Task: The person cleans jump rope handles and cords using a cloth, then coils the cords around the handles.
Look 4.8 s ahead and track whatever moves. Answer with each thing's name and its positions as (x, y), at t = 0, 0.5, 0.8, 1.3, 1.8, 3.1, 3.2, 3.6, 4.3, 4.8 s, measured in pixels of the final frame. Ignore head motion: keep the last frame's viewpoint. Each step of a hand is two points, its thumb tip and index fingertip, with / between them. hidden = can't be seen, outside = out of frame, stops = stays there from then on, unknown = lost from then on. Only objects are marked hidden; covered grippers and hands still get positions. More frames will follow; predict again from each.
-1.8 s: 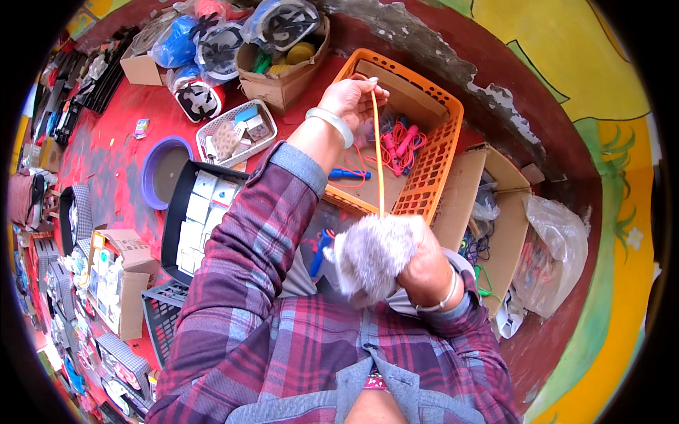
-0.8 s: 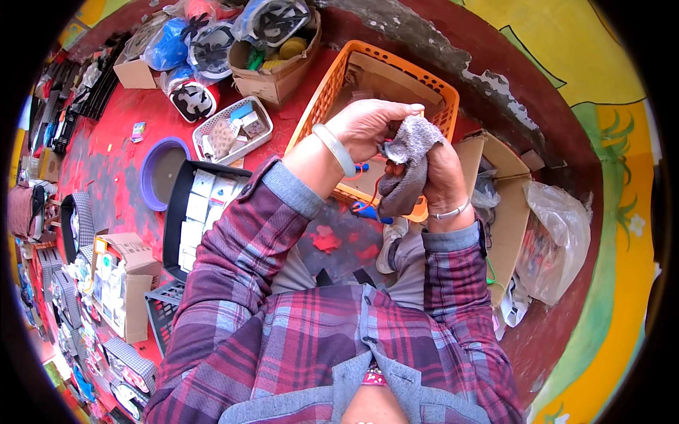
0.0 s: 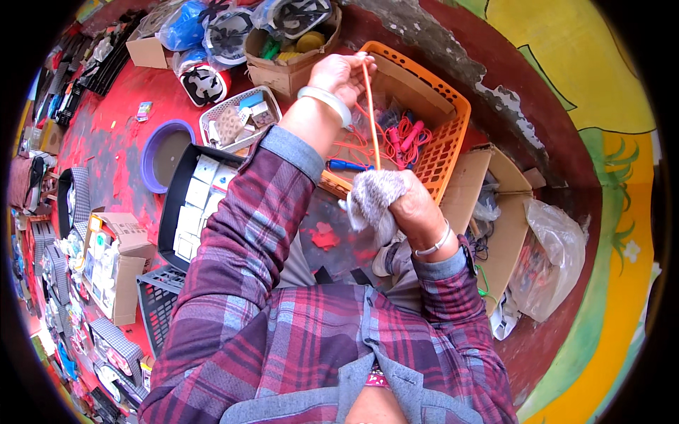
orange jump rope with blue handles: (375, 143) (378, 193) (434, 172) (404, 104) (424, 112) (420, 110) (420, 116) (423, 116) (451, 132) (493, 135)
grey cleaning cloth: (375, 199) (453, 183) (488, 163) (486, 157) (477, 129) (484, 142) (490, 134) (483, 145) (460, 121) (456, 141)
left hand: (358, 54)/(364, 53) (380, 59)/(392, 82) (424, 198)/(430, 173) (414, 111)/(423, 114) (432, 139)/(427, 114) (419, 112)/(425, 105) (417, 108)/(426, 107) (416, 111)/(424, 98) (438, 150)/(430, 125) (455, 181)/(451, 174)
right hand: (368, 184)/(353, 195) (478, 159)/(442, 182) (511, 149)/(495, 144) (524, 145)/(507, 136) (517, 129)/(491, 111) (479, 125)/(491, 123) (474, 125)/(488, 119) (494, 131)/(485, 116) (482, 122)/(464, 103) (495, 151)/(471, 127)

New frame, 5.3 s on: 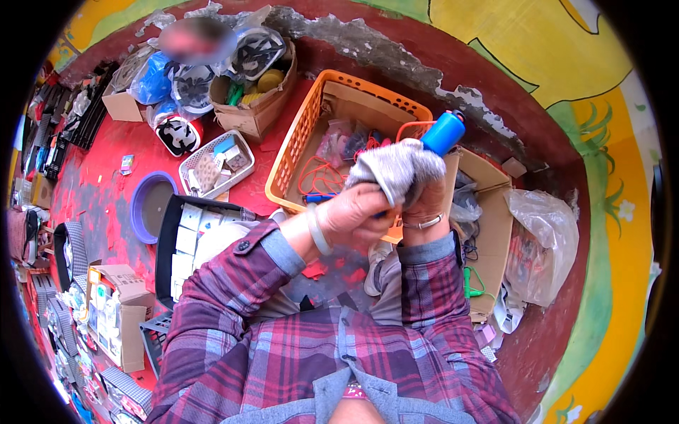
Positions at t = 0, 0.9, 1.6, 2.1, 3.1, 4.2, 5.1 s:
orange jump rope with blue handles: (437, 138) (397, 135) (339, 125) (329, 127) (363, 174) (344, 144) (356, 169)
grey cleaning cloth: (395, 170) (369, 161) (351, 194) (337, 198) (400, 133) (343, 211) (389, 156)
left hand: (400, 198)/(390, 216) (361, 188)/(355, 179) (351, 124)/(356, 128) (328, 112)/(343, 115) (357, 137)/(373, 167) (329, 113)/(361, 131) (355, 138)/(373, 149)
right hand: (426, 149)/(409, 153) (367, 146)/(362, 142) (338, 176)/(335, 182) (337, 177)/(328, 181) (402, 133)/(407, 116) (360, 208)/(346, 204) (396, 140)/(404, 131)

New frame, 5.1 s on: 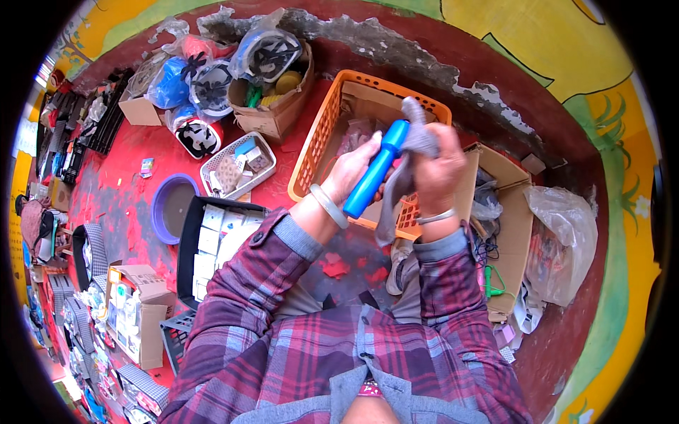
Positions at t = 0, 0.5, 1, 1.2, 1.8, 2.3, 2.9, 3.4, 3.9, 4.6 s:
orange jump rope with blue handles: (378, 167) (360, 177) (343, 136) (348, 145) (339, 159) (361, 153) (382, 156) (400, 169) (360, 165) (326, 200)
grey cleaning cloth: (410, 154) (370, 133) (322, 187) (379, 202) (365, 174) (353, 199) (451, 146) (434, 157) (530, 253) (475, 319)
left hand: (375, 136)/(393, 148) (357, 126)/(386, 127) (331, 112)/(368, 118) (339, 112)/(373, 119) (329, 128)/(356, 134) (357, 146)/(382, 161) (397, 147)/(392, 141) (402, 183)/(402, 162) (375, 148)/(371, 152) (343, 187)/(336, 177)
right hand: (416, 138)/(424, 128) (377, 157)/(373, 140) (350, 202)/(337, 197) (412, 167)/(401, 158) (378, 163)/(364, 143) (352, 189)/(354, 171) (478, 129)/(453, 117) (431, 149)/(418, 143) (541, 245)/(545, 229) (463, 338)/(469, 331)

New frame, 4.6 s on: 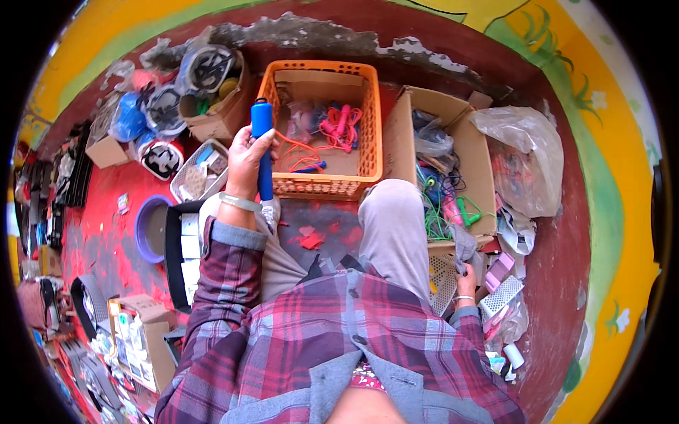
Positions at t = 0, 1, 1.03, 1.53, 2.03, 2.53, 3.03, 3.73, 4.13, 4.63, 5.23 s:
orange jump rope with blue handles: (263, 148) (220, 139) (219, 141) (223, 137) (247, 178) (301, 159) (301, 216) (263, 255) (210, 282) (129, 245) (161, 242)
left hand: (272, 132)/(267, 129) (219, 131)/(223, 125) (217, 132)/(221, 124) (217, 134)/(231, 135) (230, 137)/(241, 135) (272, 152)/(281, 151) (291, 203)/(312, 194) (261, 293)/(278, 241) (204, 352)/(209, 275) (133, 254)/(132, 234) (155, 220)/(158, 215)
right hand: (459, 273)/(463, 264) (345, 141)/(342, 137) (342, 144)/(339, 140) (334, 173)/(329, 166) (334, 147)/(347, 145) (393, 114)/(397, 135) (323, 246)/(322, 261) (328, 237)/(309, 166) (292, 230)/(282, 217) (301, 162)/(297, 154) (303, 260)/(287, 260)

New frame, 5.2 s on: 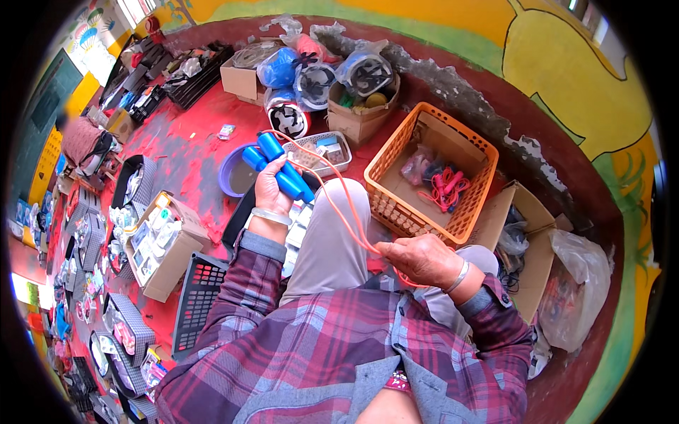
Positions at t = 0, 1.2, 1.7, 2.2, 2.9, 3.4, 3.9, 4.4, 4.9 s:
orange jump rope with blue handles: (286, 175) (337, 195) (362, 214) (363, 218) (291, 196) (207, 189) (260, 198) (293, 211) (324, 211)
left hand: (284, 156)/(287, 155) (347, 178)/(357, 184) (368, 242)/(387, 216) (364, 243)/(379, 225) (288, 198)/(303, 164) (180, 186)/(192, 161) (253, 193)/(268, 164) (289, 244)/(325, 194) (339, 238)/(347, 192)
right hand: (396, 261)/(386, 253) (378, 269)/(384, 264) (374, 251)/(388, 242) (391, 232)/(392, 226) (437, 208)/(427, 208) (510, 207)/(508, 203) (523, 237)/(533, 197) (371, 246)/(352, 196) (412, 176)/(401, 180)

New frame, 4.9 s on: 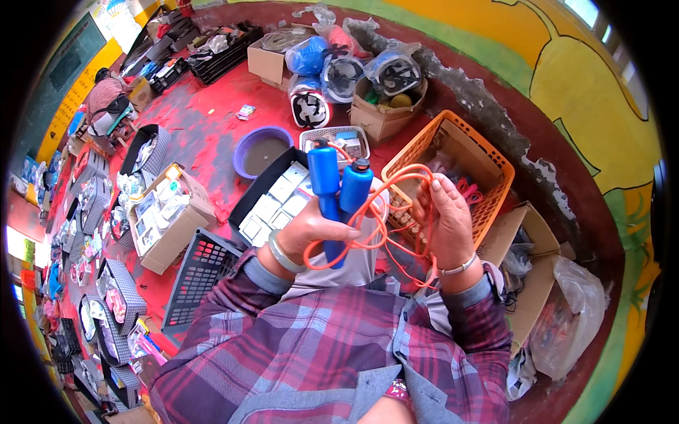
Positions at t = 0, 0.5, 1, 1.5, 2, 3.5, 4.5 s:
orange jump rope with blue handles: (345, 204) (387, 210) (375, 193) (309, 171) (291, 165) (355, 181) (387, 187)
left hand: (358, 233)/(370, 188) (399, 245)/(407, 204) (382, 211)/(400, 184) (299, 186)/(345, 150) (273, 150)/(306, 130) (363, 190)/(371, 173) (404, 210)/(409, 188)
right hand: (437, 181)/(425, 183) (437, 158)/(422, 148) (426, 136)/(406, 131) (416, 221)/(405, 207) (377, 267)/(366, 248) (416, 187)/(412, 178) (420, 152)/(402, 146)

